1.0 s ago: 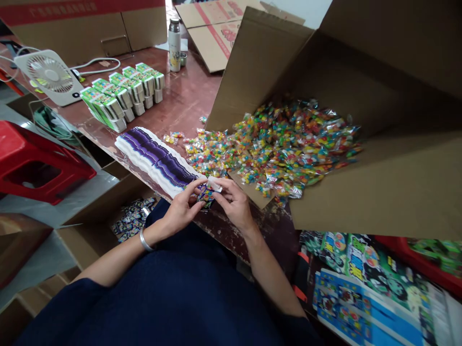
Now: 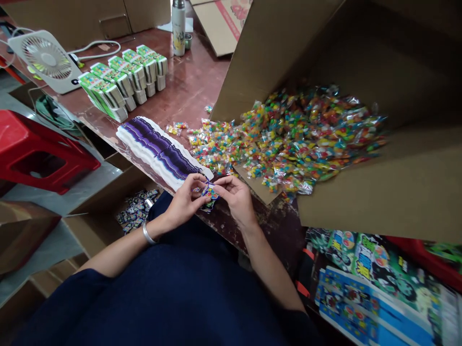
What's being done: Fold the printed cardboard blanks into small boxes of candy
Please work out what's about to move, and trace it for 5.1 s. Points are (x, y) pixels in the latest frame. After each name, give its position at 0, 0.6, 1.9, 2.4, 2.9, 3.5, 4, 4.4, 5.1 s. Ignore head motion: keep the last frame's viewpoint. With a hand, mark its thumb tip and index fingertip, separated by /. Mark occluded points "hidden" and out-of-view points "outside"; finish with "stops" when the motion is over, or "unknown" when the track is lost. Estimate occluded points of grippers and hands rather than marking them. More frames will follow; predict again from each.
purple printed candy box: (209, 195) (198, 203) hidden hidden hidden hidden hidden hidden hidden
purple printed candy box: hidden (197, 179) (205, 196) (204, 198) (209, 193) (213, 200) (207, 202) (206, 202) (172, 205)
left hand: (213, 200)/(205, 183) (195, 202)/(199, 192) (208, 202)/(210, 190) (207, 201)/(212, 193) (216, 188)/(210, 189) (220, 211)/(217, 184) (208, 202)/(204, 184) (205, 205)/(209, 182) (173, 203)/(180, 196)
right hand: (213, 185)/(217, 186) (208, 194)/(207, 192) (213, 188)/(217, 175) unknown

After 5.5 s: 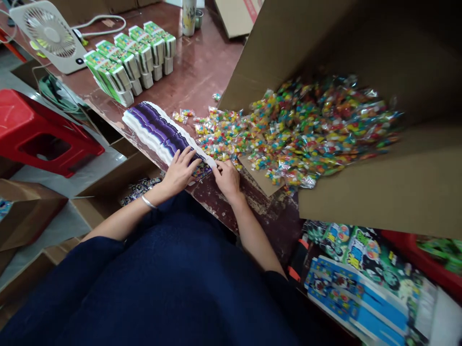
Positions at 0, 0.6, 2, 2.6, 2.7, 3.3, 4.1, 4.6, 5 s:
purple printed candy box: (201, 169) (210, 185) (213, 186) (209, 192) (209, 193) (209, 194) (211, 186) (215, 185) (216, 183)
clear packet of colorful candy: hidden hidden hidden hidden hidden hidden (244, 167) (220, 176) hidden
left hand: (193, 175)/(198, 162) (210, 191)/(211, 186) (213, 191)/(214, 172) (214, 194)/(207, 175) (213, 195)/(207, 175) (212, 194)/(211, 181) (209, 195)/(212, 183) (213, 190)/(213, 182) (210, 189)/(215, 169)
right hand: (214, 166)/(212, 162) (224, 174)/(225, 171) (216, 183)/(222, 170) (217, 178)/(220, 179) (215, 178)/(218, 181) (217, 182)/(216, 185) (244, 169)/(249, 163) (226, 177)/(223, 178) (223, 183)/(219, 174)

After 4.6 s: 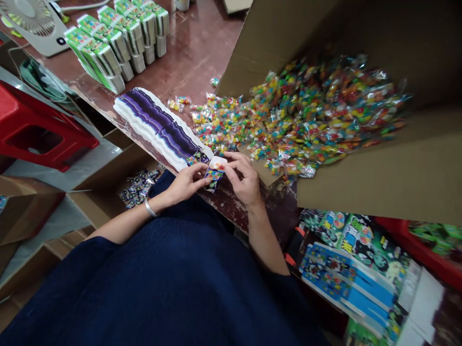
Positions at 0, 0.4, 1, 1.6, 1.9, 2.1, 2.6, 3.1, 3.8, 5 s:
purple printed candy box: (214, 176) (215, 174) (213, 182) (212, 179) (202, 183) (164, 178) hidden hidden hidden hidden
purple printed candy box: (197, 159) (197, 159) (197, 159) (197, 159) (197, 159) (197, 159) (198, 159) (206, 181) (210, 174) (207, 182)
left hand: (212, 181)/(212, 173) (209, 181)/(214, 159) (216, 182)/(213, 169) (209, 183)/(213, 163) (201, 183)/(206, 173) (168, 178)/(177, 172) (189, 167)/(195, 153) (207, 187)/(208, 181) (211, 173)/(208, 169) (206, 181)/(208, 164)
right hand: (225, 167)/(222, 169) (222, 174)/(218, 165) (221, 170)/(225, 165) (217, 166)/(220, 172) (212, 173)/(209, 175) (214, 165)/(211, 160) (212, 158)/(213, 153) (222, 167)/(224, 164) (214, 173)/(220, 169) (215, 166)/(218, 170)

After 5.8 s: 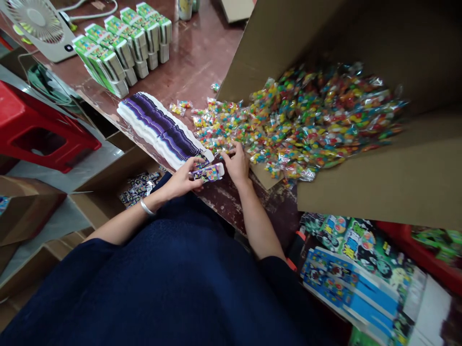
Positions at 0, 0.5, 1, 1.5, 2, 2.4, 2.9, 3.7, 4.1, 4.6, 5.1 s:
purple printed candy box: (207, 173) (214, 172) (212, 174) (212, 178) (211, 179) (164, 175) hidden hidden hidden hidden hidden
purple printed candy box: (196, 160) (196, 160) (196, 160) (196, 160) (196, 160) (196, 160) (198, 164) (207, 185) (206, 175) (211, 179) (209, 182)
clear packet of colorful candy: (230, 149) (225, 161) hidden hidden hidden hidden hidden hidden hidden hidden hidden
left hand: (204, 182)/(205, 165) (208, 182)/(210, 171) (213, 181)/(211, 159) (214, 181)/(208, 162) (209, 183)/(214, 164) (168, 179)/(178, 172) (194, 168)/(195, 156) (208, 188)/(217, 178) (212, 175)/(209, 173) (209, 178)/(210, 163) (212, 177)/(204, 168)
right hand: (223, 152)/(229, 145) (231, 158)/(235, 157) (217, 168)/(220, 160) (219, 168)/(223, 166) (218, 165)/(219, 172) (214, 168)/(212, 164) (212, 160)/(214, 160) (210, 181)/(215, 176) (214, 175)/(221, 171) (216, 172)/(218, 163) (217, 169)/(223, 162)

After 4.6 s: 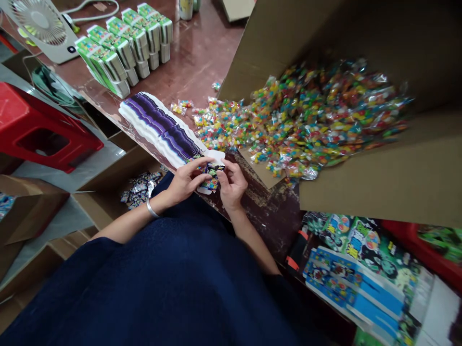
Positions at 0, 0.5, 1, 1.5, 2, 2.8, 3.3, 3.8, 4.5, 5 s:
purple printed candy box: (212, 177) (210, 180) (207, 181) (206, 181) (209, 181) (202, 168) (214, 170) (214, 171) (211, 179) (206, 180)
clear packet of colorful candy: hidden hidden hidden hidden hidden (220, 143) (228, 156) hidden hidden hidden
left hand: (210, 177)/(211, 162) (213, 176)/(205, 167) (210, 175)/(210, 167) (209, 174)/(201, 163) (210, 180)/(207, 164) (198, 178)/(197, 162) (209, 182)/(210, 169) (215, 178)/(209, 156) (214, 180)/(207, 163) (208, 180)/(208, 167)
right hand: (217, 171)/(219, 162) (218, 168)/(224, 161) (216, 169)/(214, 170) (215, 168)/(217, 170) (213, 164)/(217, 169) (220, 147)/(215, 142) (237, 148)/(239, 153) (223, 163)/(222, 155) (215, 166)/(220, 167) (212, 170)/(212, 173)

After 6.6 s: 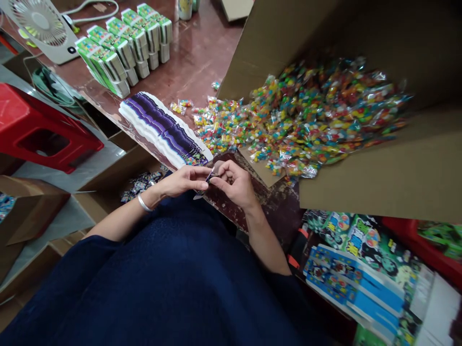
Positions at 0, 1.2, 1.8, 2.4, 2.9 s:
purple printed candy box: (208, 180) (207, 180) (207, 181) (209, 173) (205, 169)
left hand: (210, 184)/(213, 179) (210, 177)/(200, 162) (208, 180)/(210, 162) (206, 184)/(206, 165) (204, 178)/(203, 167)
right hand: (210, 177)/(218, 175) (217, 162)/(220, 165) (214, 165)/(216, 170) (232, 145)/(229, 139) (227, 146)/(227, 138)

